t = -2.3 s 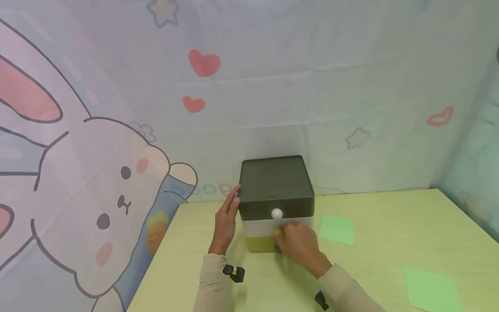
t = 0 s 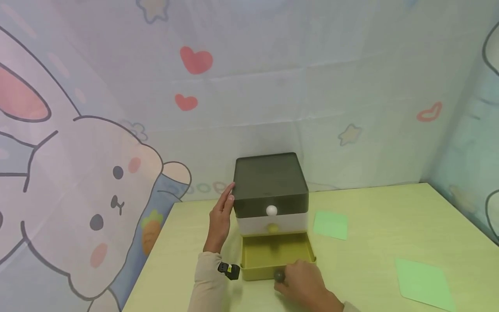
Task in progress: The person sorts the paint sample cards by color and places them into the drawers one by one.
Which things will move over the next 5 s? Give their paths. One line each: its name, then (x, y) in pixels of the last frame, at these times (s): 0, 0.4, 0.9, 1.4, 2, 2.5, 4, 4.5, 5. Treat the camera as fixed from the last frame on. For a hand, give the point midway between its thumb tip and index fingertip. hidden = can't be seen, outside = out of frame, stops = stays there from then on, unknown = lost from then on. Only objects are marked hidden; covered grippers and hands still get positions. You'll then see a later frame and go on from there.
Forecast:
green paint sample card: (423, 283) (423, 283) (418, 282) (406, 283) (311, 261) (278, 253) (279, 248) stops
green paint sample card: (331, 224) (331, 224) (331, 224) (331, 224) (331, 224) (331, 224) (331, 224) (324, 219) (322, 220)
right hand: (281, 279) (336, 275) (400, 277) (384, 276) (302, 257) (275, 251) (325, 218) (318, 210) (315, 211)

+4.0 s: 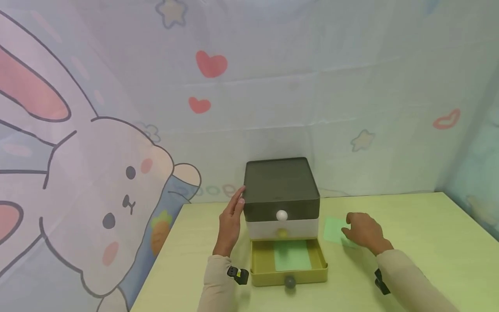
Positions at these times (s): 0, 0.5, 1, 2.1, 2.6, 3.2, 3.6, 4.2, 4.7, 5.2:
yellow-green drawer with dark knob: (288, 266) (288, 266) (288, 266) (288, 266) (288, 266) (288, 266) (289, 264) (288, 262) (285, 254) hidden
green paint sample card: (339, 231) (335, 225) (332, 225) (337, 245) (306, 262) (298, 253) (292, 249) (292, 249) (292, 249) hidden
right hand: (335, 224) (328, 216) (325, 216) (330, 240) (300, 256) (293, 248) (294, 275) (286, 270) (285, 255) unknown

